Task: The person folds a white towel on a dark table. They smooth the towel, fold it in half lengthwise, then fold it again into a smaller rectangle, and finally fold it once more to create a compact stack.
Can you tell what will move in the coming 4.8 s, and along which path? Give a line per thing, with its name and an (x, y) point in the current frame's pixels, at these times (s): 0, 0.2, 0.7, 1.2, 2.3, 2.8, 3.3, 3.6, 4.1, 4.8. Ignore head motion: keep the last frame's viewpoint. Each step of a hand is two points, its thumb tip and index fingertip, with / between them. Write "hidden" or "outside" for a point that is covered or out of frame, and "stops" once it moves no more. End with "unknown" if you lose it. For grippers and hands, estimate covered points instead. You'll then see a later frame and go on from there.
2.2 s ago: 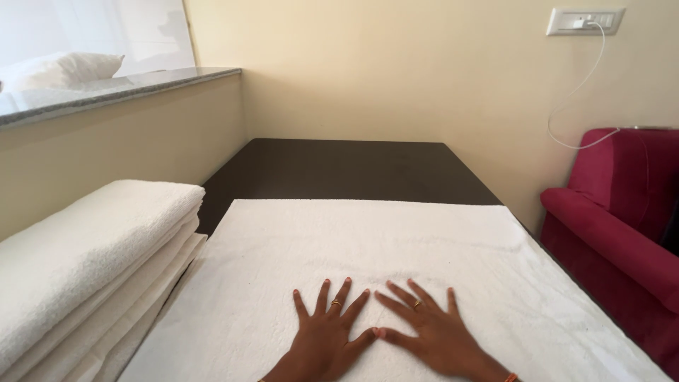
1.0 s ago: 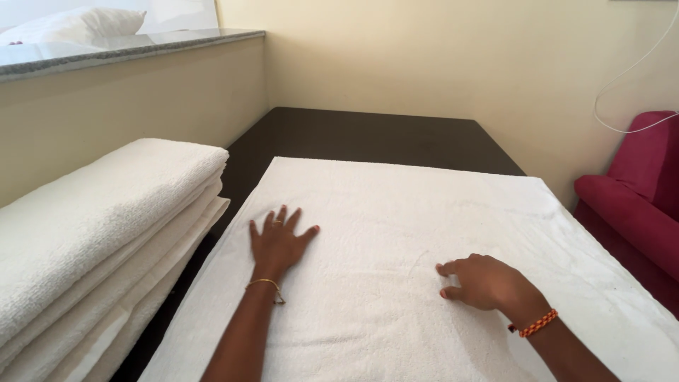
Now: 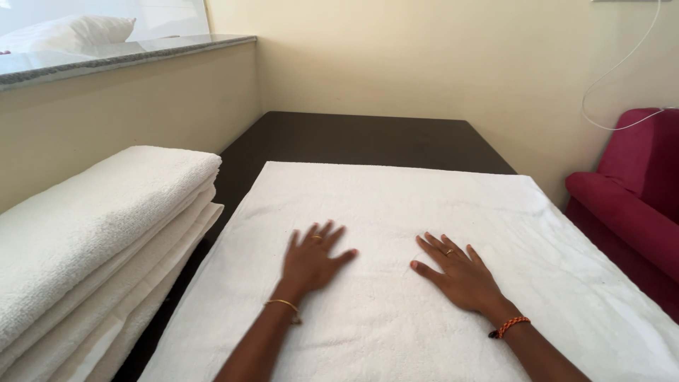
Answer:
white towel: (395, 271) (391, 272) (395, 268) (400, 277) (398, 240) (401, 244) (400, 247) (398, 251) (403, 255) (409, 269)
left hand: (359, 255)/(345, 230) (337, 248)/(325, 227) (392, 269)/(383, 242) (352, 329)/(339, 283) (350, 245)/(334, 223) (307, 240)/(281, 219) (431, 300)/(411, 266) (401, 306)/(385, 270) (299, 308)/(282, 273) (247, 351)/(214, 311)
right hand: (412, 270)/(418, 243) (405, 277)/(416, 248) (397, 288)/(411, 253) (506, 376)/(518, 326) (470, 265)/(484, 239) (535, 267)/(556, 252) (410, 314)/(414, 272) (425, 318)/(441, 278) (537, 332)/(554, 297) outside/(622, 378)

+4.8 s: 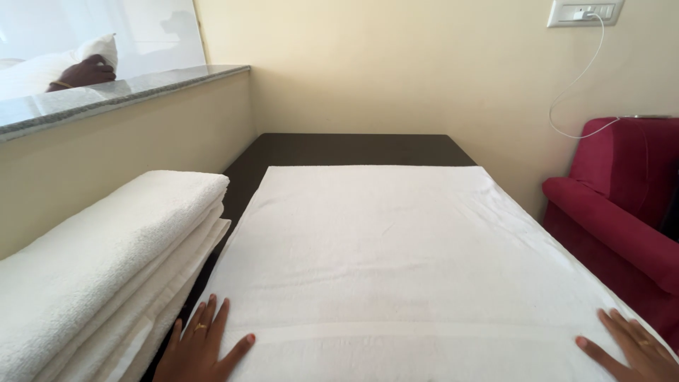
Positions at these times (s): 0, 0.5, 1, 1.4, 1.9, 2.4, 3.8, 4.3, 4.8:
white towel: (387, 260) (378, 257) (384, 251) (376, 248) (377, 254) (377, 263) (380, 265) (379, 273) (377, 270)
left hand: (252, 335)/(220, 305) (376, 308)/(364, 278) (354, 258)/(334, 240) (295, 248)/(275, 233) (270, 262)/(248, 246) (256, 286)/(234, 252) (275, 266)/(258, 249) (265, 300)/(248, 273) (374, 261)/(371, 243)
right hand: outside/(565, 339) (409, 303)/(409, 271) (398, 259)/(412, 239) (455, 251)/(472, 234) (489, 264)/(508, 249) (505, 320)/(511, 285) (510, 268)/(526, 256) (503, 315)/(514, 287) (376, 262)/(379, 240)

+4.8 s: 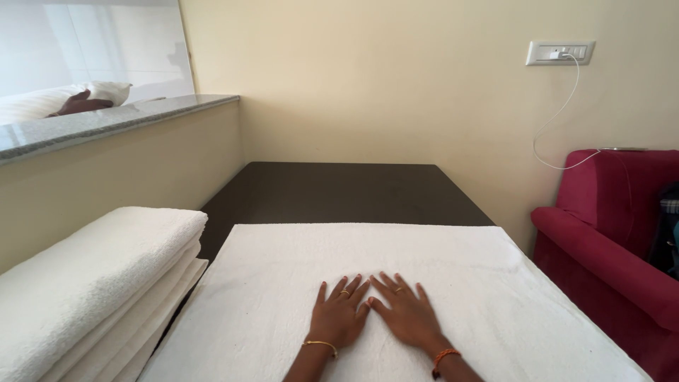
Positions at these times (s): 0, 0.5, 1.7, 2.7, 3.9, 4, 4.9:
white towel: (375, 311) (383, 305) (391, 328) (390, 302) (385, 302) (385, 302) (388, 293)
left hand: (371, 302)/(367, 281) (303, 281)/(288, 264) (284, 339)/(261, 310) (367, 260)/(365, 244) (274, 252)/(256, 238) (269, 250)/(251, 238) (407, 267)/(403, 256)
right hand: (373, 302)/(376, 277) (449, 278)/(461, 260) (513, 360)/(525, 324) (374, 262)/(374, 245) (463, 252)/(477, 239) (477, 254)/(493, 242) (422, 285)/(410, 277)

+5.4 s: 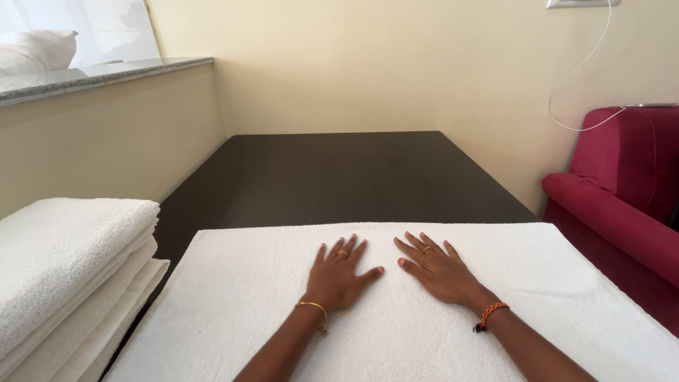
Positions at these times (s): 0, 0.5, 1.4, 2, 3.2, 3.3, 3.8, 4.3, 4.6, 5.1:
white towel: (384, 312) (388, 319) (387, 321) (377, 328) (373, 331) (369, 326) (369, 290) (371, 291) (368, 298) (364, 325)
left hand: (383, 270)/(365, 241) (313, 254)/(292, 232) (227, 250)/(193, 238) (370, 318)/(352, 283) (301, 350)/(283, 307) (298, 337)/(283, 294) (309, 265)/(293, 238) (269, 270)/(261, 248) (239, 288)/(232, 262) outside
right hand: (401, 262)/(397, 240) (467, 252)/(474, 230) (532, 247)/(564, 236) (393, 292)/(392, 265) (464, 347)/(467, 301) (453, 331)/(458, 290) (432, 262)/(438, 235) (485, 263)/(489, 238) (526, 277)/(530, 252) (438, 370)/(446, 318)

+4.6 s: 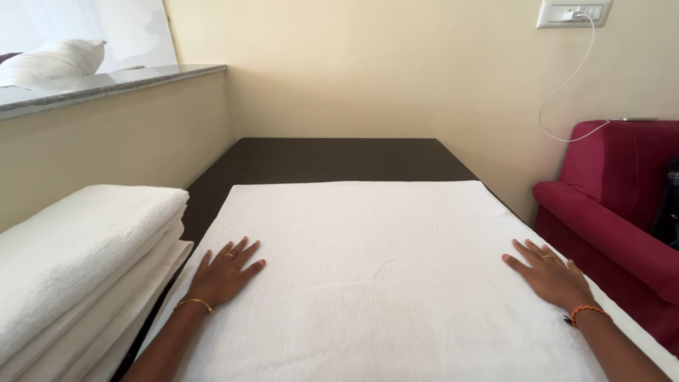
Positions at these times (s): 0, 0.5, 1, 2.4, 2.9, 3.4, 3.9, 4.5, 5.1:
white towel: (371, 279) (369, 293) (367, 278) (375, 271) (377, 262) (364, 313) (363, 291) (374, 340) (381, 346)
left hand: (265, 266)/(258, 247) outside/(342, 335) (357, 338)/(341, 297) (317, 367)/(333, 331) (303, 308)/(285, 306) (271, 344)/(282, 299) (352, 373)/(343, 329) outside outside/(271, 304)
right hand: (504, 265)/(510, 245) (428, 330)/(436, 293) (400, 326)/(401, 292) (493, 381)/(452, 321) (501, 325)/(490, 304) (538, 333)/(518, 306) outside/(518, 291) outside/(575, 375) (555, 359)/(546, 291)

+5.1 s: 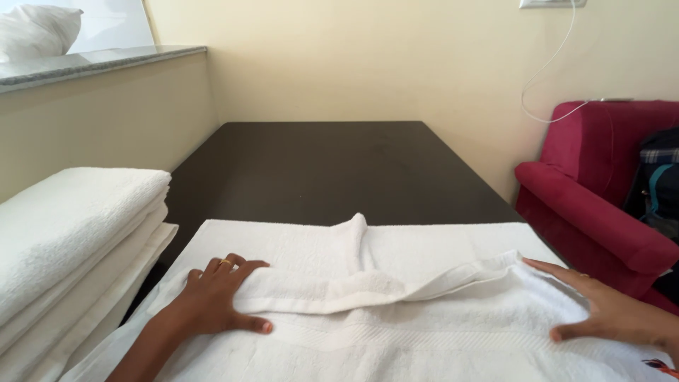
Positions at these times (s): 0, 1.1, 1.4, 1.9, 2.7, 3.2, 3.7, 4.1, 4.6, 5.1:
white towel: (371, 306) (367, 236) (367, 250) (371, 230) (377, 223) (374, 237) (375, 231) (385, 237) (372, 221) (385, 225)
left hand: (270, 340)/(264, 271) (233, 169)/(211, 117) (290, 333)/(303, 284) (290, 235)/(304, 204) (292, 252)/(292, 224) (332, 261)/(326, 228) (321, 245)/(331, 233) (361, 269)/(354, 221) (265, 237)/(303, 203) (362, 270)/(320, 211)
right hand: (532, 314)/(526, 255) (497, 184)/(520, 131) (477, 321)/(435, 262) (457, 240)/(456, 235) (506, 246)/(497, 231) (480, 243)/(475, 239) (436, 270)/(431, 248) (441, 256)/(436, 240) (448, 245)/(437, 235) (480, 218)/(469, 230)

